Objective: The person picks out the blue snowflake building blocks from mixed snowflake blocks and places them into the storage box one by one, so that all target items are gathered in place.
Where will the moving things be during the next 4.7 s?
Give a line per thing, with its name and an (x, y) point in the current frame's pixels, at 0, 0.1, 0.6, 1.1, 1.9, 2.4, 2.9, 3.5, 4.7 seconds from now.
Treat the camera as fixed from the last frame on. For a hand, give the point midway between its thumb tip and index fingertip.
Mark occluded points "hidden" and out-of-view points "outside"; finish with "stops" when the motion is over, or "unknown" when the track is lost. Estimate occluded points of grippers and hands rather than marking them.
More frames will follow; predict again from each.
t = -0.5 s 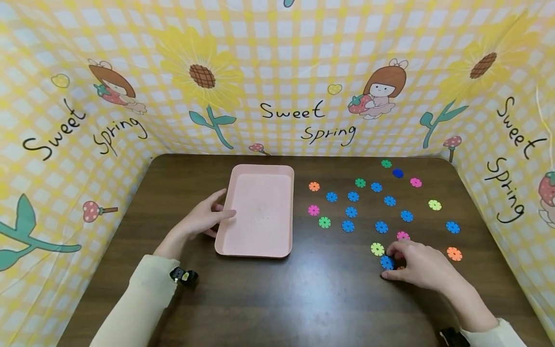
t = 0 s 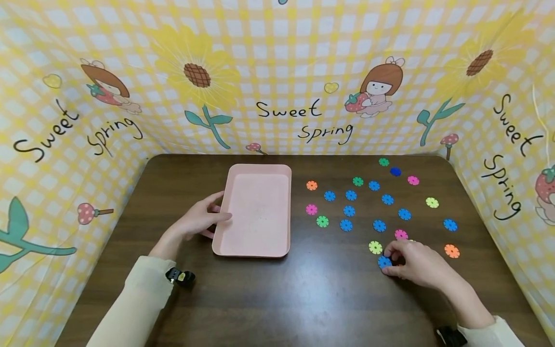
pink rectangular tray: (254, 210) (254, 210) (253, 211) (256, 211) (265, 209) stops
blue snowflake block: (384, 262) (384, 262) (382, 262) (374, 254) (300, 224) (264, 227) (256, 233) stops
right hand: (372, 264) (372, 264) (371, 263) (364, 252) (290, 224) (255, 226) (245, 232) (256, 224) (331, 217)

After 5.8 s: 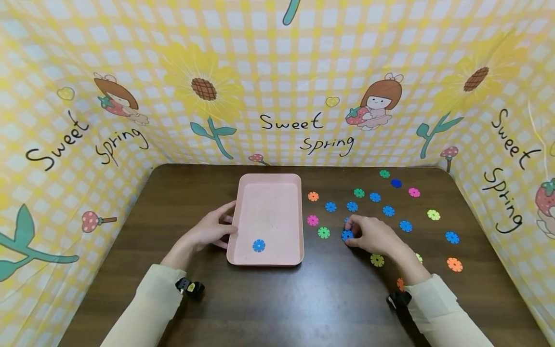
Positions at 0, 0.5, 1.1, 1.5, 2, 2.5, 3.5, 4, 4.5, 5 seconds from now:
blue snowflake block: (347, 235) (339, 241) (335, 243) (335, 243) (334, 242) (317, 231) (260, 230) stops
right hand: (336, 236) (333, 232) (325, 241) (325, 243) (324, 239) (306, 229) (250, 227) (250, 229) (261, 220) (294, 214)

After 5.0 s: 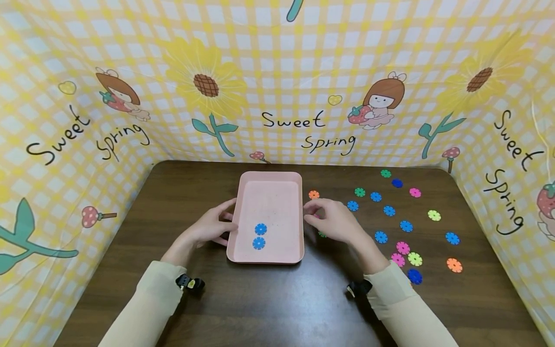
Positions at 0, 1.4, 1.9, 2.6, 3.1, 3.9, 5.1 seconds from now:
blue snowflake block: hidden (351, 221) (351, 221) (346, 215) (320, 208) (266, 210) (262, 217)
right hand: (295, 212) (338, 220) (339, 220) (334, 213) (307, 208) (255, 210) (276, 199)

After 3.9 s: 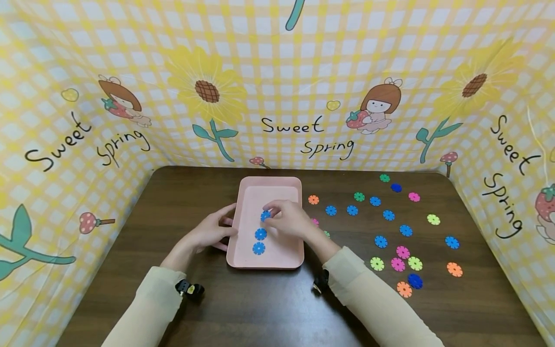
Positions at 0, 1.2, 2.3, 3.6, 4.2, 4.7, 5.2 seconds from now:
blue snowflake block: (330, 210) (330, 210) (331, 209) (331, 207) (322, 200) (294, 197) (271, 203)
right hand: (255, 215) (275, 203) (320, 207) (317, 207) (308, 199) (282, 196) (262, 201)

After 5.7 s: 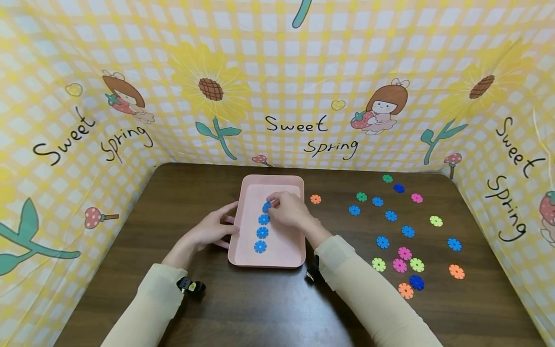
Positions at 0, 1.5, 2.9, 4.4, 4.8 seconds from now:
blue snowflake block: (355, 210) hidden (355, 209) (312, 192) (286, 191)
right hand: (259, 204) (328, 200) (345, 209) (302, 192) (278, 189)

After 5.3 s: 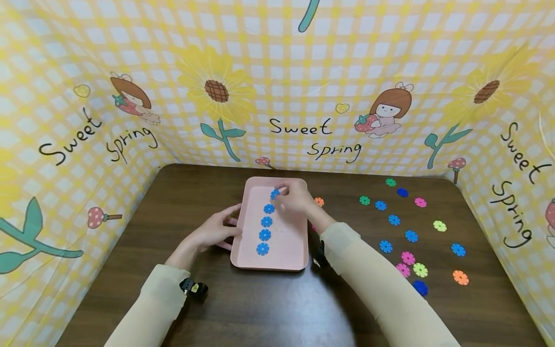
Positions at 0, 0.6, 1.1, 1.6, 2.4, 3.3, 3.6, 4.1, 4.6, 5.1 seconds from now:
blue snowflake block: (386, 247) (386, 247) (386, 247) (386, 247) (386, 247) (387, 247) (387, 246) (379, 248) (360, 244) (325, 237)
right hand: (266, 192) (265, 194) (285, 193) (339, 204) (374, 244) (372, 247) (372, 246) (367, 243) (351, 239) (315, 234)

